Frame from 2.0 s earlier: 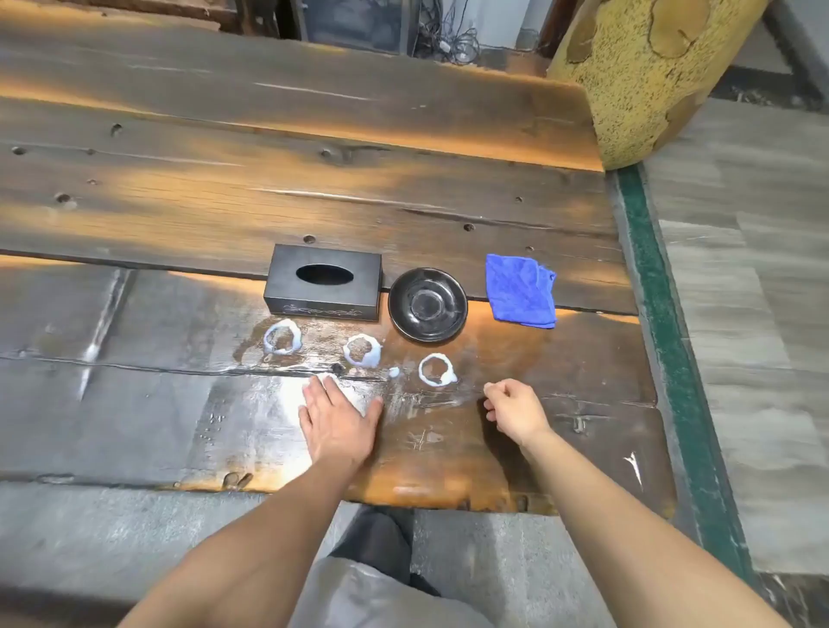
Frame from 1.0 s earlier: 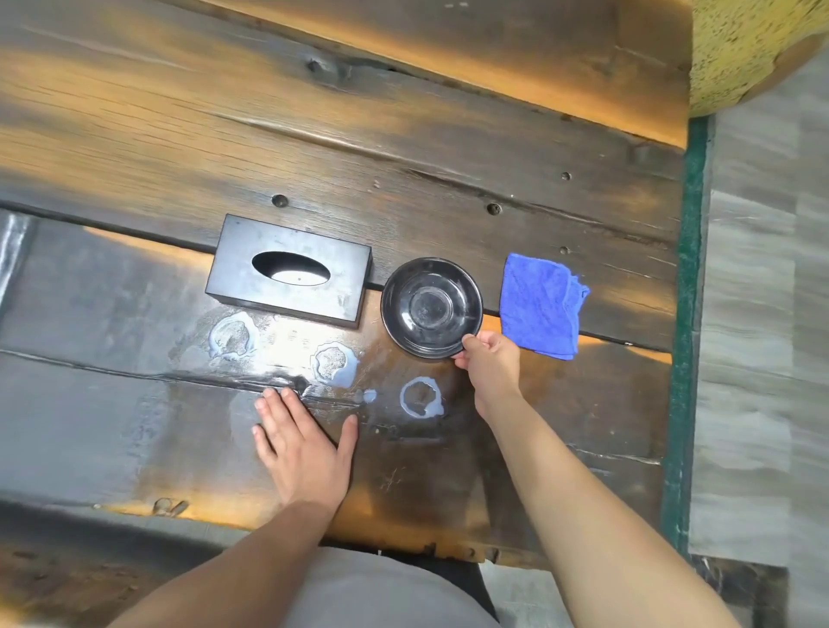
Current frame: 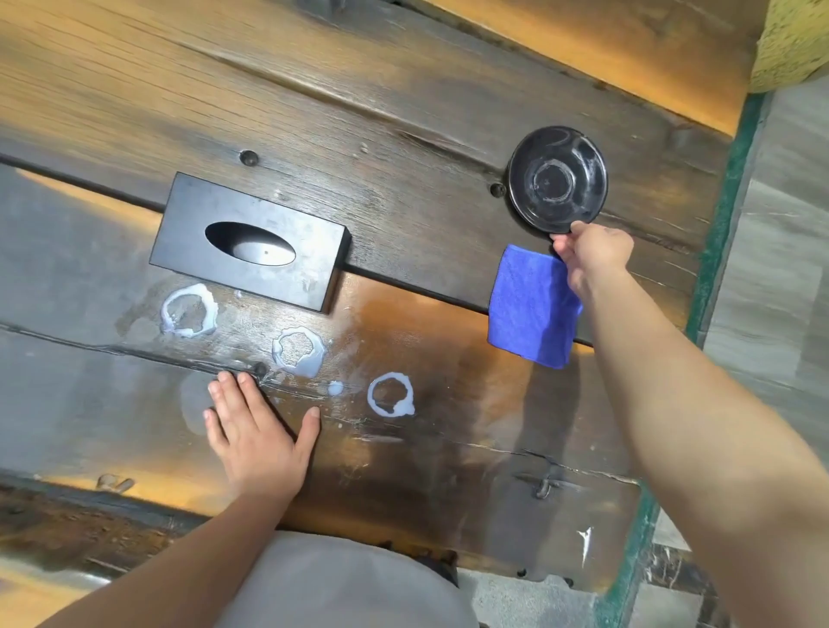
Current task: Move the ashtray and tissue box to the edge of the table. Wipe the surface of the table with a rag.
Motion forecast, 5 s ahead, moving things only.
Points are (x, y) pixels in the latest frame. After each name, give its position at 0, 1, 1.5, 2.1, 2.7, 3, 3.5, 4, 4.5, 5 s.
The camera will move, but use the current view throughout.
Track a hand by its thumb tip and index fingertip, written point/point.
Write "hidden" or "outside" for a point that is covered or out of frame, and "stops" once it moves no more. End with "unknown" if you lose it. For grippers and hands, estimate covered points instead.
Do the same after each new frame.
black tissue box: (250, 243) (254, 243) (256, 242) (398, 176) (422, 158) stops
blue rag: (534, 307) (534, 307) (534, 307) (534, 307) (534, 307) (517, 292) (537, 296) (508, 347) (405, 405) (213, 273)
left hand: (307, 408)/(235, 380) (308, 408)/(237, 378) (306, 410)/(237, 379) (305, 407)/(235, 380) (304, 407)/(234, 379) (305, 408)/(235, 379) (306, 409)/(236, 381) (308, 410)/(242, 376) (198, 429)/(200, 406) (75, 328)/(60, 263)
right hand: (574, 232)/(580, 228) (292, 244)/(329, 279) (298, 247)/(329, 278) (433, 183)/(477, 206) (477, 153)/(490, 184) (510, 276)/(536, 262) (501, 295)/(528, 269) (497, 342)/(503, 335) (412, 393)/(407, 377) (209, 256)/(215, 243)

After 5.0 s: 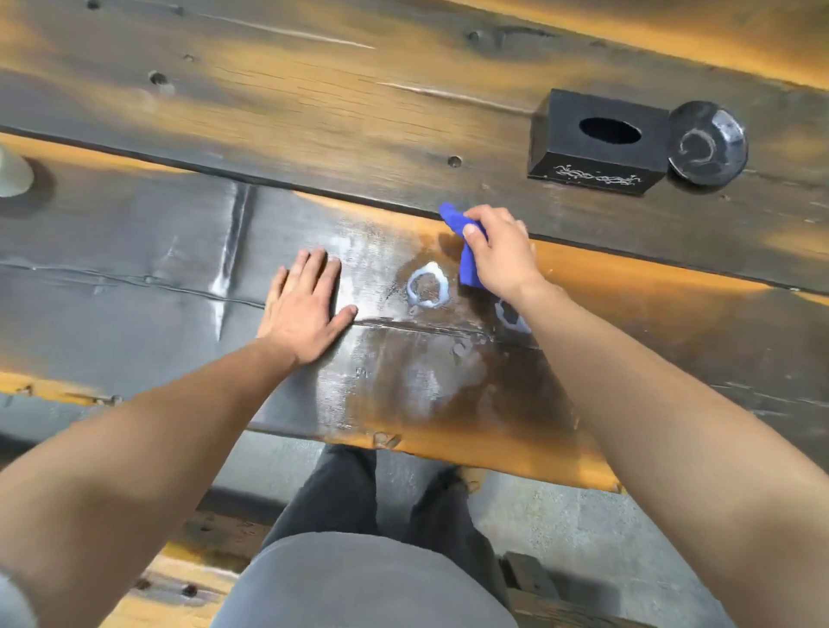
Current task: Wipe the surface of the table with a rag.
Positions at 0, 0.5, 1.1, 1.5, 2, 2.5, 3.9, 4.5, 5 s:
blue rag: (466, 243) (410, 198) (401, 228) (400, 288) (410, 336) (450, 434) (528, 379) (613, 491) (733, 339)
left hand: (354, 306)/(333, 258) (353, 307)/(337, 250) (353, 306)/(336, 250) (352, 302)/(336, 248) (354, 304)/(337, 248) (415, 309)/(402, 268) (450, 316)/(432, 273) (503, 326)/(483, 284) (509, 334)/(486, 289)
right hand: (472, 227)/(464, 221) (404, 242)/(419, 202) (402, 270)/(396, 241) (393, 325)/(388, 294) (400, 369)/(386, 338) (436, 442)/(415, 425) (493, 405)/(471, 378) (603, 451)/(572, 458) (708, 319)/(696, 296)

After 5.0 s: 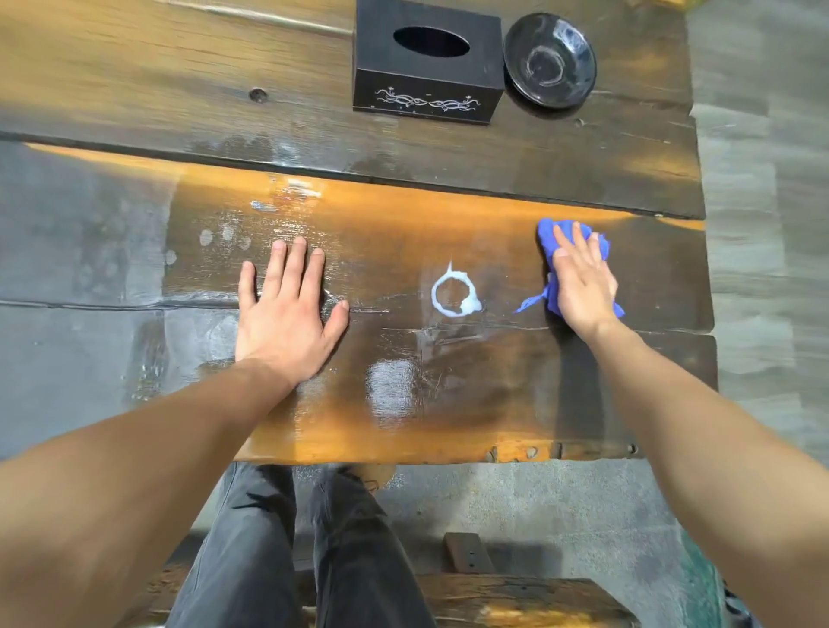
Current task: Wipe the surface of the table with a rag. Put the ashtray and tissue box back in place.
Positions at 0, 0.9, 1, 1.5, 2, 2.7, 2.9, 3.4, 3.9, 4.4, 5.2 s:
round black ashtray: (548, 62) (548, 62) (548, 62) (548, 62) (548, 62) (548, 62) (549, 58) (559, 67) (486, 194) (449, 221) (452, 221)
blue rag: (570, 265) (409, 419) (408, 446) (599, 365) (608, 276) (589, 255) stops
left hand: (341, 297)/(311, 247) (340, 298)/(311, 249) (340, 298)/(311, 249) (341, 297)/(312, 248) (342, 296)/(313, 246) (388, 209)/(356, 163) (388, 211)/(356, 162) (387, 211)/(356, 162) (382, 211)/(355, 159) (288, 231)/(255, 183) (285, 237)/(254, 192)
right hand: (566, 253)/(557, 231) (384, 441)/(358, 416) (387, 456)/(358, 440) (621, 330)/(583, 328) (563, 292)/(577, 262) (557, 108)/(552, 126) (555, 100)/(560, 110) (565, 122)/(567, 116) (520, 242)/(522, 242) (484, 265)/(481, 271) (460, 17)/(492, 45)

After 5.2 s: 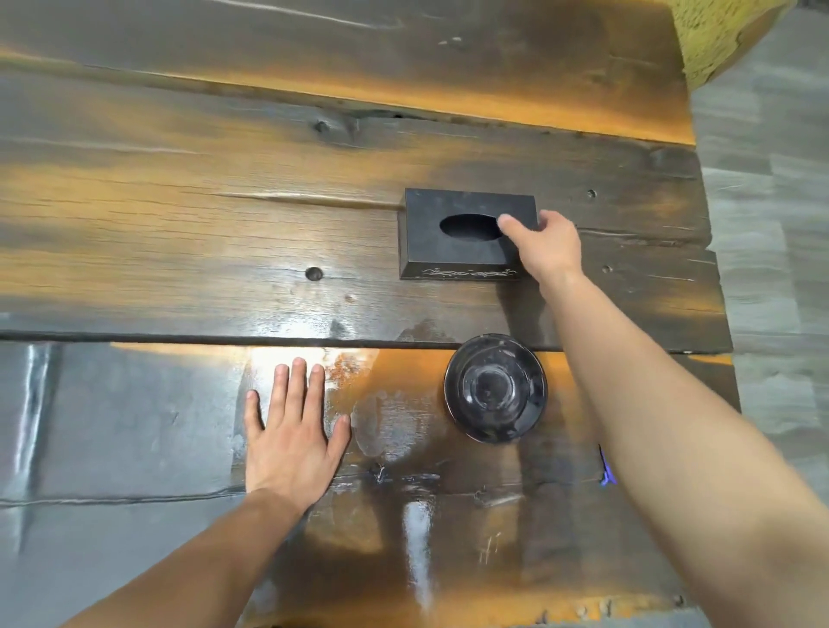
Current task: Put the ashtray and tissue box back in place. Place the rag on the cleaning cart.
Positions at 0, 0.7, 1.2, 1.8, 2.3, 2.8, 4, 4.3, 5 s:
black tissue box: (468, 233) (469, 240) (383, 313) (358, 374) (356, 375) (348, 376) (348, 376) (348, 376) hidden
blue rag: (606, 471) (606, 471) (606, 471) (606, 471) (606, 471) (606, 471) (700, 603) outside outside
left hand: (342, 414)/(311, 367) (340, 412)/(311, 366) (312, 446)/(274, 404) (311, 474)/(260, 430) (311, 475)/(263, 432) (498, 540)/(476, 476) (581, 545)/(555, 486) outside/(655, 600) outside
right hand: (501, 213)/(526, 219) (498, 228)/(519, 235) (417, 304)/(448, 305) (389, 367)/(425, 367) (393, 367)/(451, 347) (584, 453)/(605, 427) (673, 573)/(668, 605) outside outside

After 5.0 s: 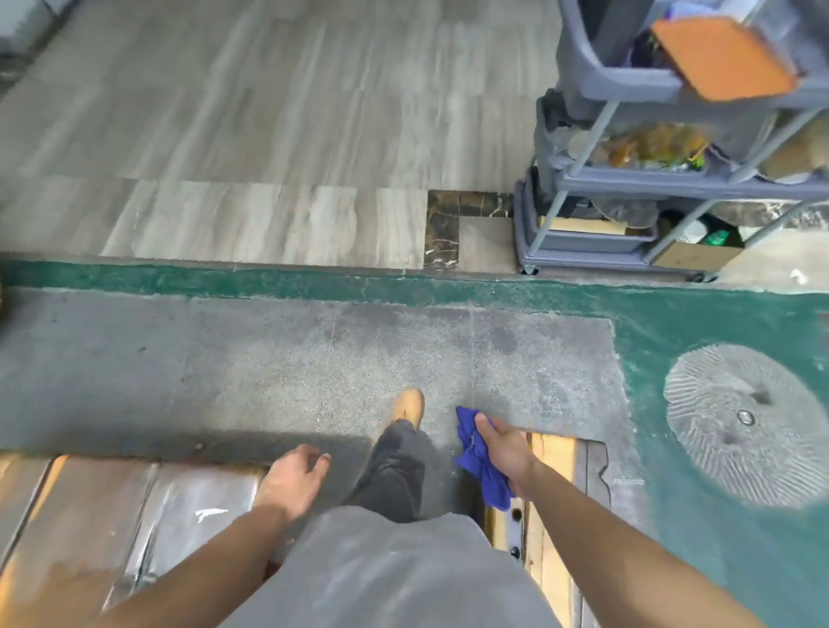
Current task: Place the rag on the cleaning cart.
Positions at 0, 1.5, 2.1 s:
blue rag: (481, 458) (726, 237) (814, 36)
left hand: (325, 458)/(317, 464) (614, 189)/(603, 201) (678, 60)/(662, 59)
right hand: (476, 416)/(464, 431) (718, 223)/(711, 227) outside/(818, 15)

